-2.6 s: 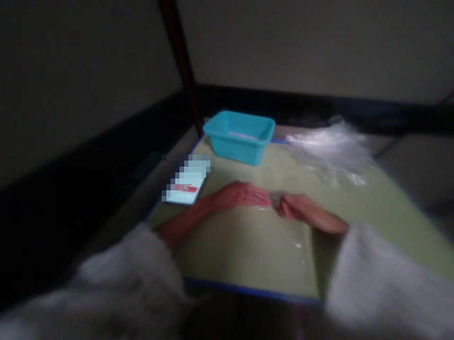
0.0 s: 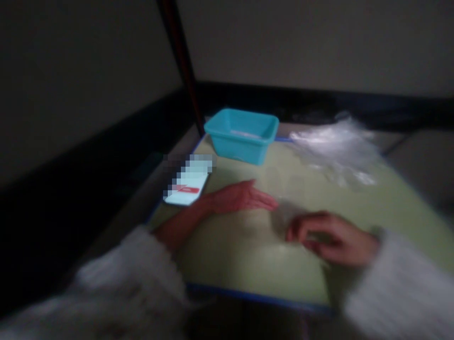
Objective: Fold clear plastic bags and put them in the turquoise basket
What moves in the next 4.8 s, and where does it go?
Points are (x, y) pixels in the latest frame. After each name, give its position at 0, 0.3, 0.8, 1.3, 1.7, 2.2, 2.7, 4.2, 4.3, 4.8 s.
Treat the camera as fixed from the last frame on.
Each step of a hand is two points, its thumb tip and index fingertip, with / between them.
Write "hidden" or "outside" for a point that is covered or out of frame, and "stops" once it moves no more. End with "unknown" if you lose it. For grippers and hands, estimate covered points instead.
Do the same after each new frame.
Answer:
clear plastic bag: (278, 215) (277, 205) (276, 198) (277, 193) (276, 191) (276, 190) (275, 187) stops
left hand: (257, 181)/(277, 206) (261, 205)/(278, 210) (260, 194)/(272, 197) (257, 184)/(272, 186) (256, 184)/(269, 175) (264, 192)/(259, 165) (260, 189)/(255, 159) (249, 197)/(249, 179) (249, 196)/(248, 177) (251, 199)/(252, 180)
right hand: (305, 245)/(303, 251) (307, 207)/(306, 213) (322, 197)/(295, 187) (302, 215)/(303, 166) (299, 204)/(300, 167) (301, 200)/(308, 163) (298, 192)/(307, 160) (298, 190)/(304, 163) stops

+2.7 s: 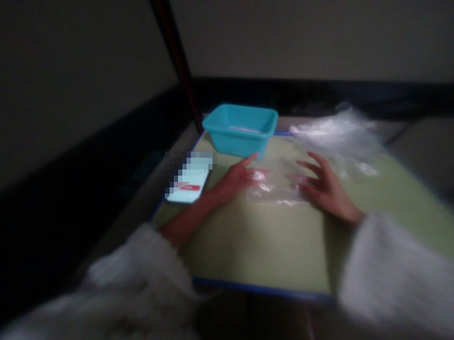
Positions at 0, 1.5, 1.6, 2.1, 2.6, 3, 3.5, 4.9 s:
clear plastic bag: (276, 182) (275, 180) (275, 180) (275, 181) (278, 183) (280, 184) (285, 196) (282, 193)
left hand: (261, 184)/(255, 155) (251, 193)/(249, 175) (250, 192)/(249, 174) (253, 194)/(252, 176) (264, 198)/(267, 177) (276, 218)/(280, 191) (273, 201)/(276, 197) (276, 208)/(279, 209)
right hand: (300, 186)/(307, 154) (300, 185)/(305, 157) (299, 185)/(305, 157) (299, 185)/(304, 158) (303, 190)/(296, 168) (292, 232)/(285, 191) (298, 191)/(298, 190) (290, 172)/(294, 160)

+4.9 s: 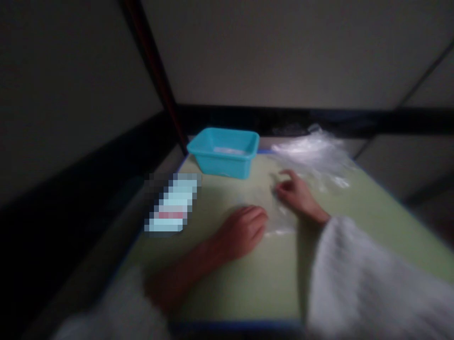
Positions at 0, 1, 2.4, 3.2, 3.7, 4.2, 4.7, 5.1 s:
left hand: (264, 227)/(268, 228) (268, 241)/(276, 228) (265, 247)/(280, 220) (284, 268)/(293, 230) (284, 273)/(296, 232) (261, 223)/(262, 198) (261, 228)/(260, 200) (261, 230)/(259, 200)
right hand: (275, 189)/(279, 177) (289, 191)/(285, 177) (291, 190)/(288, 187) (290, 190)/(287, 187) (290, 190)/(286, 188) (270, 214)/(261, 197) (268, 230)/(267, 197) (277, 231)/(272, 196)

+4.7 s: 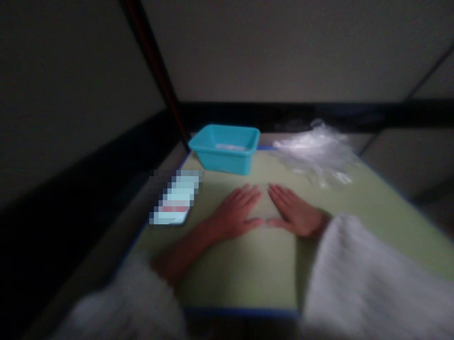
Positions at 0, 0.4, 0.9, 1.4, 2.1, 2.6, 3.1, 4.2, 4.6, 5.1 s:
clear plastic bag: (267, 206) (268, 205) (268, 206) (268, 204) (271, 206) (270, 206) (271, 200) (263, 217) (269, 214) (264, 216)
left hand: (262, 223)/(261, 196) (261, 225)/(260, 196) (258, 217)/(252, 191) (260, 219)/(259, 192) (257, 234)/(261, 214) (254, 236)/(252, 225) (253, 228)/(253, 222) (246, 197)/(241, 199) (250, 228)/(245, 192) (232, 194)/(228, 172)
right hand: (268, 225)/(268, 193) (277, 226)/(273, 192) (285, 218)/(281, 187) (283, 217)/(276, 187) (289, 233)/(287, 228) (291, 224)/(296, 230) (297, 213)/(294, 219) (284, 199)/(291, 202) (287, 198)/(294, 198) (303, 231)/(305, 227)

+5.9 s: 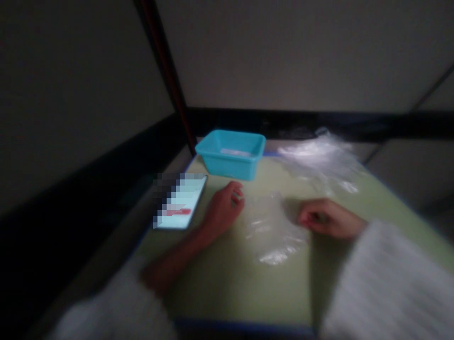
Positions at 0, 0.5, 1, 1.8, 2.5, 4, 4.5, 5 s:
clear plastic bag: (273, 228) (274, 228) (274, 228) (273, 226) (271, 226) (272, 215) stops
left hand: (239, 200)/(243, 192) (251, 218)/(252, 201) (258, 242)/(255, 213) (254, 225)/(249, 206) (253, 214)/(249, 207) (250, 212)/(252, 207) (277, 234)/(275, 210) (274, 235)/(273, 211)
right hand: (301, 230)/(301, 230) (305, 248)/(281, 204) (300, 249)/(279, 201) (296, 250)/(280, 201) (288, 241)/(274, 198) (287, 212)/(283, 192) (275, 237)/(271, 201) (282, 230)/(279, 197)

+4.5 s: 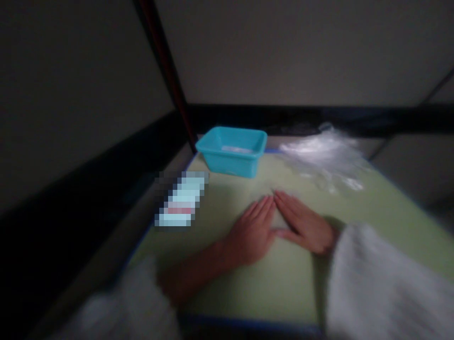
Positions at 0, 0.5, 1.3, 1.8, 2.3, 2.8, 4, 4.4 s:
clear plastic bag: (275, 212) (276, 211) (274, 211) (274, 209) (275, 211) (275, 210) (273, 225) (273, 222)
left hand: (279, 231)/(277, 207) (276, 232)/(275, 208) (258, 206)/(263, 193) (252, 201)/(259, 193) (254, 203)/(262, 199) (256, 206)/(267, 200) (259, 198)/(262, 208) (255, 200)/(259, 209)
right hand: (277, 234)/(273, 198) (284, 227)/(281, 194) (291, 235)/(282, 211) (297, 243)/(294, 249) (294, 244)/(292, 250) (306, 240)/(294, 239) (313, 242)/(292, 238) (317, 233)/(295, 227)

